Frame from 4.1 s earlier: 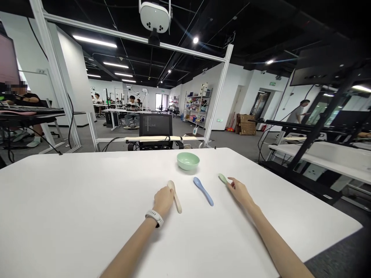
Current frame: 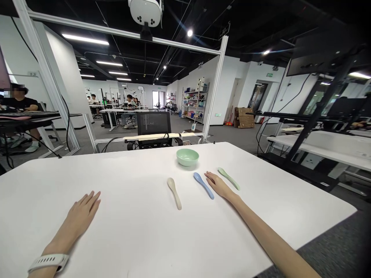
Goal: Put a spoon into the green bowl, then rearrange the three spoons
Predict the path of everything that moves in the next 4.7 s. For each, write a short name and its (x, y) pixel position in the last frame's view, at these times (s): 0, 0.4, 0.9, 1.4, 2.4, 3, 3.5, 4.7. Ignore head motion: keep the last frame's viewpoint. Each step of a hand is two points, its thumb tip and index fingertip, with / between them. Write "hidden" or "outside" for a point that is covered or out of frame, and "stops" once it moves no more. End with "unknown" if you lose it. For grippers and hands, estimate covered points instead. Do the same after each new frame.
beige spoon: (175, 193) (175, 193) (175, 191) (190, 157) (192, 159) (192, 159) (190, 158) (167, 195)
blue spoon: (204, 185) (204, 185) (204, 185) (204, 185) (204, 185) (204, 185) (204, 185) (197, 179)
right hand: (207, 179)/(202, 176) (205, 175)/(200, 171) (176, 192)/(172, 185) (191, 157)/(190, 158) (206, 179)/(201, 177) (207, 175)/(201, 171) (190, 157)/(190, 157) (192, 180)/(196, 177)

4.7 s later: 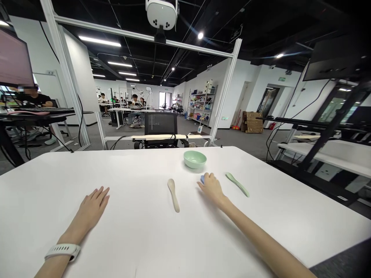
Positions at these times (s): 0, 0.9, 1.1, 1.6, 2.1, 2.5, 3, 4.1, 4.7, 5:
blue spoon: (204, 182) (226, 181) (216, 185) (218, 186) (236, 181) stops
green spoon: (238, 184) (220, 182) (212, 187) stops
right hand: (199, 183)/(203, 179) (219, 184)/(223, 186) (211, 189)/(216, 189) (210, 185)/(217, 186) (235, 181)/(234, 182) (236, 181)/(235, 182) (235, 180)/(235, 181) (174, 213)/(172, 191) (179, 218)/(174, 194) (179, 217)/(175, 193)

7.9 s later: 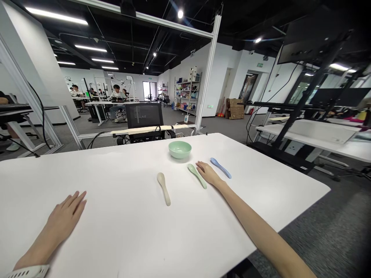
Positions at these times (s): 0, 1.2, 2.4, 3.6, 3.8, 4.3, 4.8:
beige spoon: (164, 188) (163, 187) (184, 152) (184, 152) (183, 151) (184, 142) (198, 169)
right hand: (197, 167)/(194, 165) (162, 191)/(159, 184) (196, 150)/(192, 147) (190, 147)/(189, 147) (182, 149)/(185, 150) (185, 144)/(184, 142) (195, 176)/(198, 177)

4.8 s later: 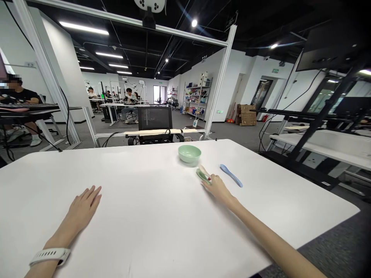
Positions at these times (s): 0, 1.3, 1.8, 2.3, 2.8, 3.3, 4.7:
beige spoon: (207, 175) (187, 182) (166, 188) (165, 191) (165, 189) (172, 178) (202, 180)
green spoon: (205, 179) (190, 184) (171, 187) (169, 186) (170, 186) (170, 190) (170, 190)
right hand: (204, 181)/(206, 182) (190, 185)/(193, 186) (171, 191)/(173, 190) (172, 192)/(170, 191) (171, 192)/(170, 189) (173, 180)/(176, 180) (203, 181)/(203, 181)

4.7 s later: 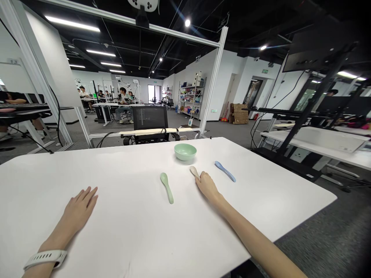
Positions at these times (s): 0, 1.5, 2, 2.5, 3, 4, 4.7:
right hand: (199, 178)/(199, 178) (197, 174)/(199, 173) (166, 199)/(162, 185) (167, 201)/(163, 187) (167, 200)/(163, 187) (179, 185)/(174, 176) (206, 172)/(201, 168)

